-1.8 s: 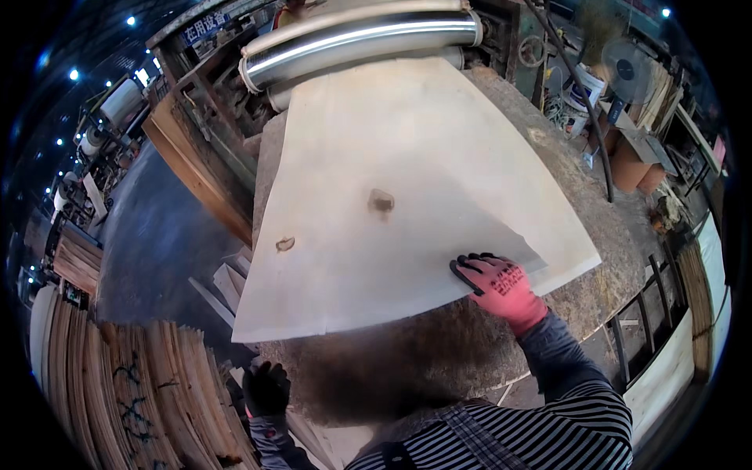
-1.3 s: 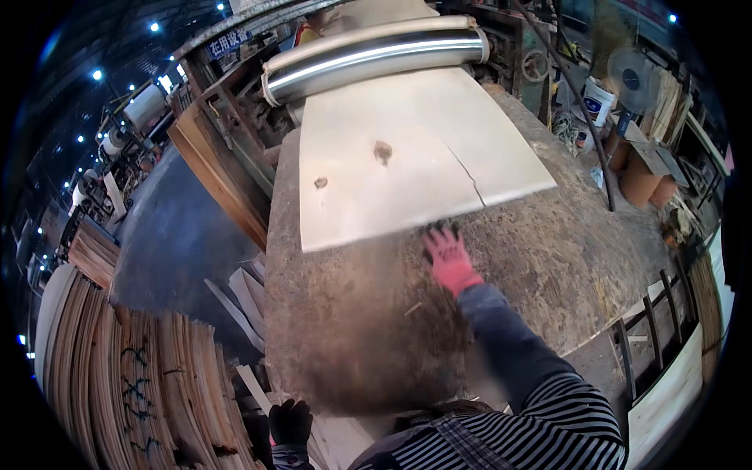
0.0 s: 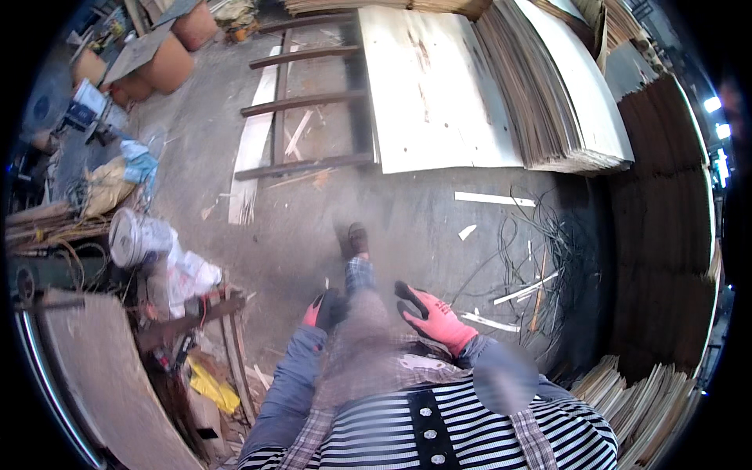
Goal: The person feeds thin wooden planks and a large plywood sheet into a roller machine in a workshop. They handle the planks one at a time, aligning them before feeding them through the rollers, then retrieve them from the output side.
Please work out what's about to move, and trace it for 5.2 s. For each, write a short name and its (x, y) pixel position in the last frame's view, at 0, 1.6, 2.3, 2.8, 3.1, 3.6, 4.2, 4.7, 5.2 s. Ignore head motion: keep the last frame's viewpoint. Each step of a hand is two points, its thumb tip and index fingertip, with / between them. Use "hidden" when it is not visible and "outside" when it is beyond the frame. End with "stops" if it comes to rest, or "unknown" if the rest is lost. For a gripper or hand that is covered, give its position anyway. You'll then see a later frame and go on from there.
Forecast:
left hand: (330, 291)/(338, 291) (322, 226)/(314, 230) (399, 412)/(403, 413) (429, 464)/(431, 460) outside outside unknown
right hand: (407, 313)/(406, 286) (442, 212)/(442, 211) (335, 270)/(309, 273) (325, 437)/(304, 431) (276, 468)/(252, 464) (181, 440)/(165, 429) (185, 444)/(168, 430) (184, 444)/(168, 430) (182, 438)/(164, 425)

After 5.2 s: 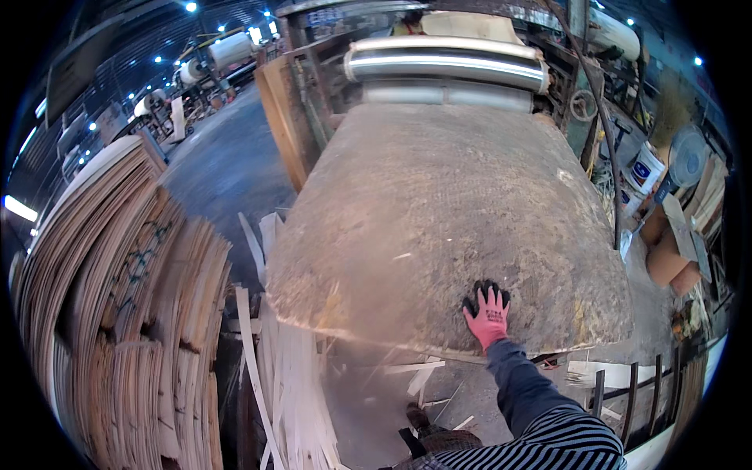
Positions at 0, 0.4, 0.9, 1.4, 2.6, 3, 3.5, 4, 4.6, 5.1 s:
bundle of thin wooden strips: (294, 382) (294, 382) (294, 382) (294, 382) (285, 392) (303, 395) (249, 365) (266, 243) (419, 184) (419, 184)
thin pale wooden strip: hidden hidden hidden hidden hidden hidden (186, 362) (194, 289) (325, 196) (421, 214)
left hand: (165, 443)/(142, 429) outside outside (292, 417)/(272, 412) (283, 419)/(278, 408) (311, 408)/(295, 401) (256, 429)/(241, 416) (250, 361)/(235, 334) (337, 183)/(341, 182) (440, 144)/(446, 147)
right hand: (466, 311)/(482, 289) (383, 406)/(393, 376) (358, 436)/(372, 406) (309, 408)/(314, 408) (315, 398)/(317, 402) (315, 401)/(314, 404) (276, 429)/(276, 427) (253, 335)/(253, 325) (406, 237)/(424, 213) (410, 337)/(425, 305)

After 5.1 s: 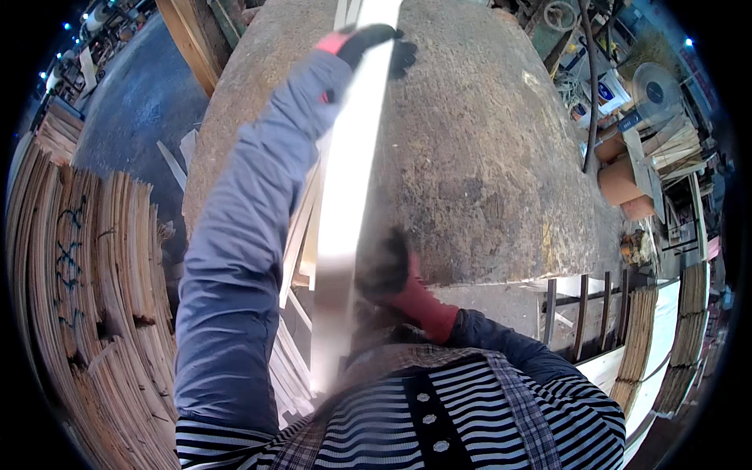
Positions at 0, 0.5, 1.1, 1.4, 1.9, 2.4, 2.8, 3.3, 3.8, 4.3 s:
thin pale wooden strip: (358, 141) (472, 77) (455, 37) (450, 11) (450, 11) hidden hidden hidden hidden hidden
thin pale wooden strip: hidden hidden (387, 88) (373, 107) (464, 72) (453, 36) (471, 5) (471, 5) hidden hidden
thin pale wooden strip: hidden hidden hidden hidden (425, 84) (417, 76) (439, 82) (511, 73) (472, 45) (473, 50)
left hand: (385, 32)/(392, 36) (348, 146)/(336, 129) (400, 278)/(361, 244) (350, 256)/(324, 229) (374, 234)/(360, 206) (394, 281)/(350, 251) (362, 312)/(361, 290) (401, 281)/(410, 266) (369, 244)/(366, 231) (338, 295)/(291, 272)
right hand: (360, 294)/(372, 247) (415, 241)/(404, 248) (457, 84)/(452, 88) (423, 127)/(428, 96) (421, 243)/(409, 226) (445, 97)/(435, 98) (443, 190)/(432, 168) (419, 296)/(400, 272) (421, 244)/(410, 230) (442, 205)/(431, 201)

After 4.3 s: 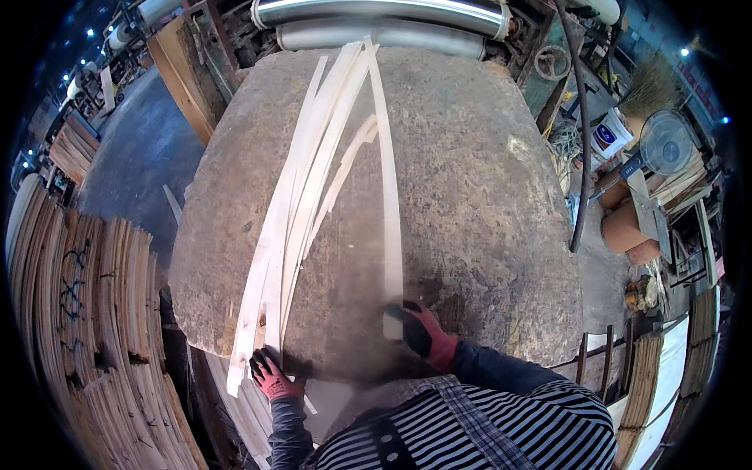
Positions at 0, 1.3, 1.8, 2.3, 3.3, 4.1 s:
thin pale wooden strip: (390, 182) (393, 36) hidden hidden hidden hidden
thin pale wooden strip: hidden (359, 237) (424, 117) (409, 67) hidden hidden
thin pale wooden strip: hidden (332, 226) (324, 190) (357, 204) (437, 107) hidden
thin pale wooden strip: hidden (264, 215) (264, 215) (264, 215) (296, 123) hidden
thin wooden strip with a ring knot: hidden hidden hidden (328, 193) (328, 193) (336, 215)
left hand: (303, 375)/(259, 351) (324, 354)/(326, 335) (347, 339)/(319, 312) (342, 376)/(334, 351) (261, 210)/(252, 195) (302, 314)/(272, 283)
right hand: (401, 307)/(390, 302) (345, 394)/(335, 387) (433, 194)/(421, 195) (362, 352)/(355, 335) (440, 166)/(436, 171) (329, 296)/(360, 264)

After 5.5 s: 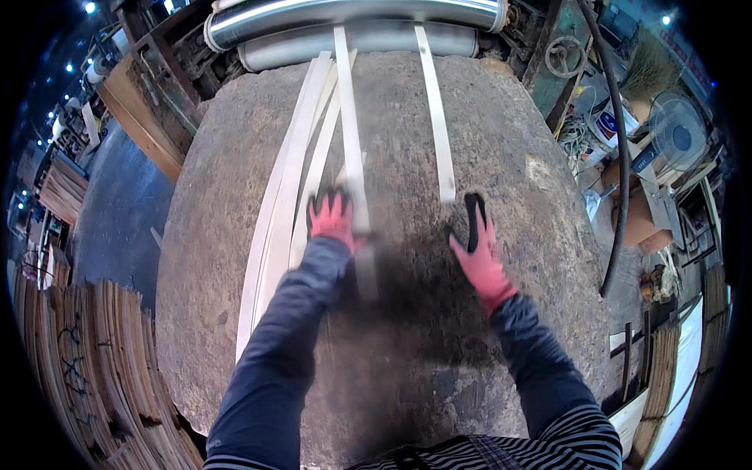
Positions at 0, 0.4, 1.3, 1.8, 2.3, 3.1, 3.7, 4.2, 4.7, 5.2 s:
thin pale wooden strip: (351, 147) (288, 104) hidden hidden hidden hidden hidden hidden hidden hidden
thin pale wooden strip: hidden hidden (393, 318) (380, 282) (447, 384) (475, 159) (424, 95) hidden hidden hidden
thin pale wooden strip: hidden hidden (380, 308) (365, 296) (406, 351) (395, 159) (379, 91) hidden hidden hidden
thin pale wooden strip: hidden hidden (332, 265) (332, 265) (332, 265) (332, 265) (352, 274) (450, 299) (429, 243) (444, 164)
thin pale wooden strip: hidden hidden hidden hidden hidden hidden (307, 340) (401, 365) (398, 254) (379, 155)
short broken wooden strip: (343, 203) (343, 203) (422, 218) (469, 249) hidden hidden hidden hidden hidden hidden
left hand: (365, 238)/(348, 198) (300, 371)/(251, 347) (380, 416)/(355, 383) (387, 414)/(360, 380) (426, 415)/(419, 381) (392, 282)/(380, 248) (341, 408)/(319, 379) (381, 391)/(376, 363) (396, 320)/(387, 292) (373, 212)/(359, 186)
right hand: (452, 240)/(479, 203) (401, 392)/(414, 353) (379, 339)/(399, 306) (453, 323)/(469, 289) (459, 417)/(475, 390) (460, 269)/(476, 244) (356, 401)/(353, 369) (397, 373)/(427, 342) (422, 308)/(437, 277) (433, 207)/(446, 184)

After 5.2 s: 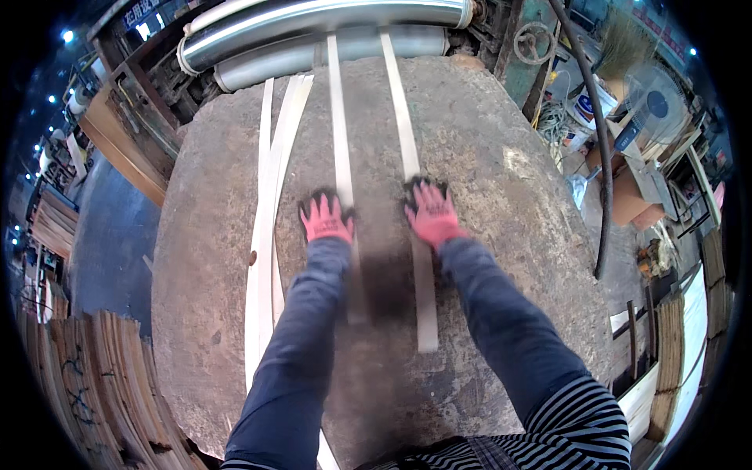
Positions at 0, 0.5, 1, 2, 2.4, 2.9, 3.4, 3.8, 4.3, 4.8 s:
thin pale wooden strip: (410, 164) (363, 121) hidden hidden hidden hidden hidden hidden hidden hidden
thin pale wooden strip: (343, 164) (293, 127) hidden hidden hidden hidden hidden hidden hidden hidden
thin pale wooden strip: hidden hidden (417, 325) (400, 127) (374, 120) hidden hidden hidden hidden hidden
thin wooden strip with a dark knot: (255, 264) (255, 264) (399, 293) (330, 170) (294, 135) hidden hidden hidden hidden hidden
thin pale wooden strip: hidden hidden (274, 277) (274, 277) (331, 274) (435, 265) (406, 194) (398, 126) (335, 71) hidden
thin pale wooden strip: hidden hidden (280, 271) (280, 271) (280, 271) (344, 288) (354, 202) (331, 138) (294, 74) hidden
thin pale wooden strip: (270, 258) (270, 258) (270, 258) (270, 258) (270, 258) (270, 258) (270, 258) (270, 258) (306, 307) (299, 208)
left hand: (348, 222)/(331, 198) (321, 414)/(290, 391) (386, 441)/(368, 410) (330, 257)/(302, 224) (350, 413)/(315, 387) (369, 447)/(340, 422) (385, 318)/(357, 289) (350, 226)/(320, 195) (328, 465)/(284, 449) outside
right hand: (407, 209)/(418, 185) (296, 384)/(286, 344) (404, 353)/(407, 320) (381, 186)/(386, 153) (318, 380)/(309, 347) (418, 359)/(429, 324) (407, 287)/(412, 255) (390, 192)/(403, 161) (329, 419)/(320, 387) (289, 274)/(295, 245)

